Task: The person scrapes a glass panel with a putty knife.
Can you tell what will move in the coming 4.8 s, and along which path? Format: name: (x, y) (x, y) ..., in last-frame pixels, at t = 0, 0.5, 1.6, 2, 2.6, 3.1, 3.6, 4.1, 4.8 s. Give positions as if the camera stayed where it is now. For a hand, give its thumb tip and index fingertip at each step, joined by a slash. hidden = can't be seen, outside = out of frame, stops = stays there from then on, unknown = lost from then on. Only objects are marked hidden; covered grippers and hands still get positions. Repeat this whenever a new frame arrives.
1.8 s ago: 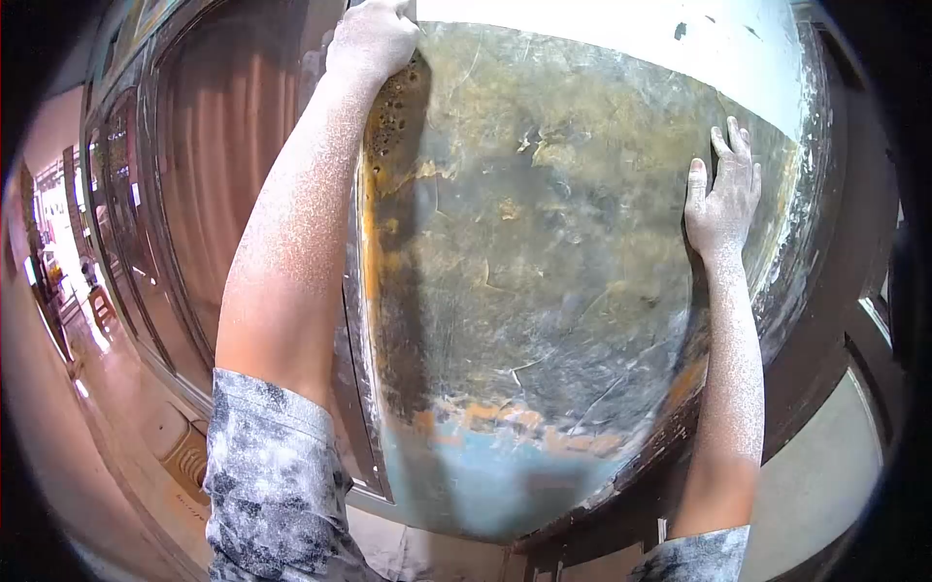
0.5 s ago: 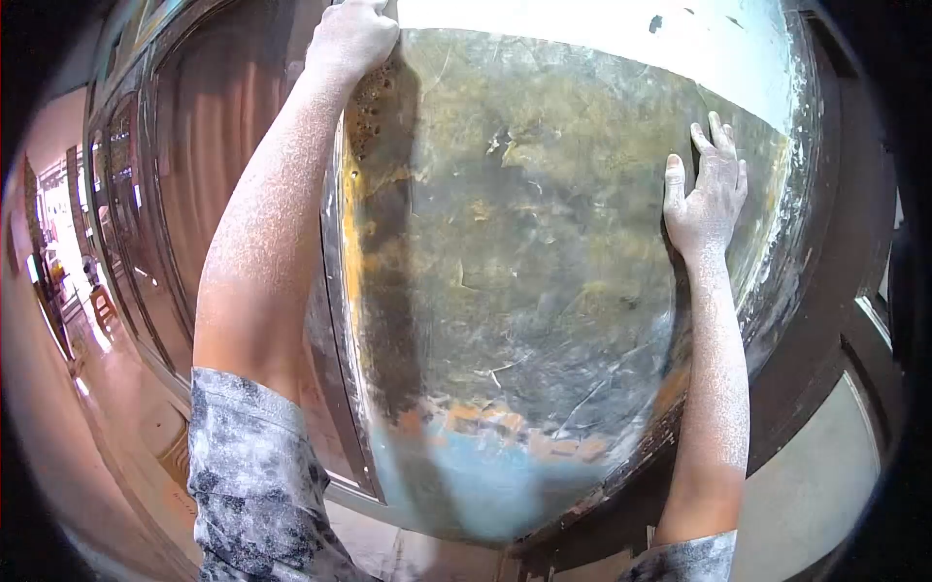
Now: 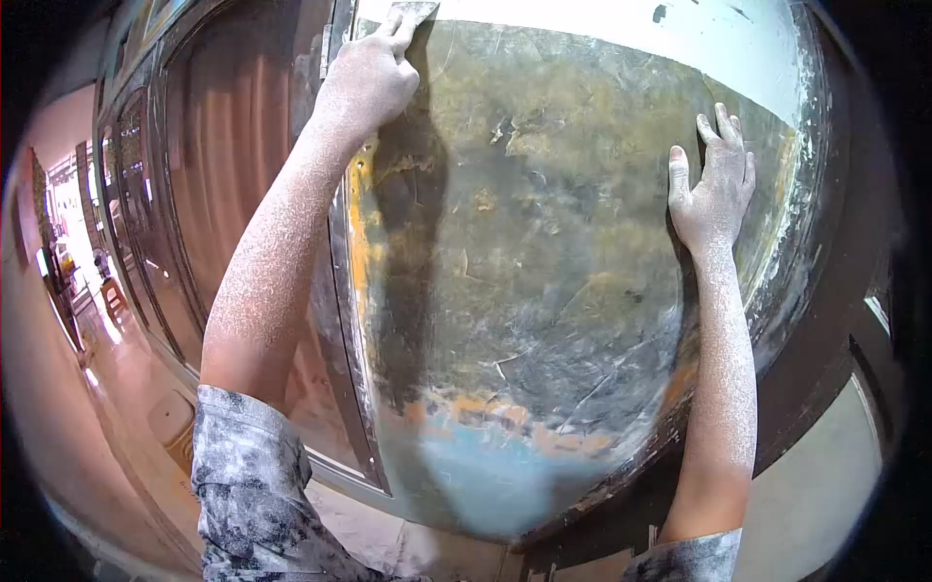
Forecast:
putty knife with yellow handle: (409, 19) (440, 10) (544, 18) (551, 31) (581, 42) (604, 50) (627, 59) (647, 63) (767, 113)
left hand: (394, 58)/(411, 21) (420, 25)/outside (527, 30)/(520, 25) (540, 77)/(544, 22) (573, 71)/(571, 29) (599, 73)/(602, 29) (616, 109)/(611, 53) (653, 64)/(655, 20) (599, 51)/outside

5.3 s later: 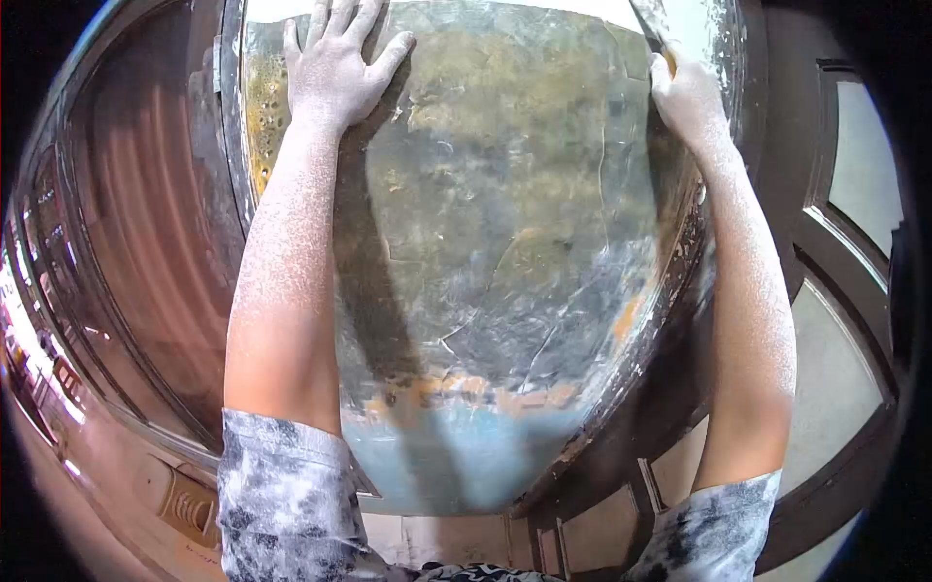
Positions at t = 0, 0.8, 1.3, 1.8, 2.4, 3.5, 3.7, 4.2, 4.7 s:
putty knife with yellow handle: (660, 35) (649, 15) (648, 19) (647, 1) (649, 23) (617, 27) (626, 2) (635, 34) (651, 45)
left hand: (403, 40)/outside (399, 42)/outside (399, 42)/outside (395, 42)/outside (398, 40)/outside (391, 41)/outside stops
right hand: (661, 59)/(661, 33) (650, 31)/(642, 5) (634, 30)/(639, 11) (636, 6)/outside (655, 55)/(646, 14) (617, 66)/(620, 20) (622, 42)/outside (634, 69)/(634, 25) (650, 80)/(653, 40)

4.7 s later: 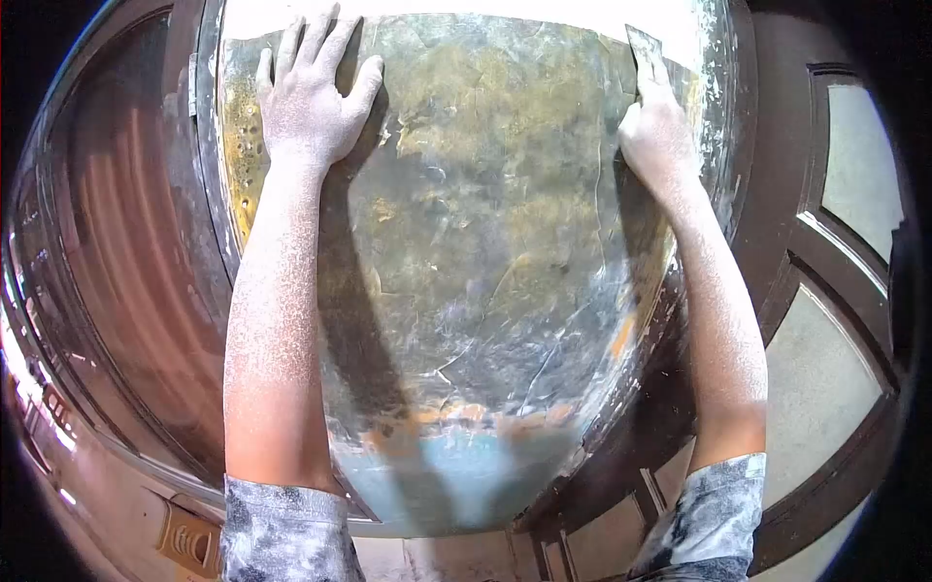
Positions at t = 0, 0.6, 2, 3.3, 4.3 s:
putty knife with yellow handle: (645, 58) (675, 39) (671, 68) (669, 88) (681, 67)
right hand: (645, 94)/(647, 53) (671, 65)/(666, 39) (677, 89)/(670, 59) (669, 119)/(667, 83) (676, 96)/(675, 68)

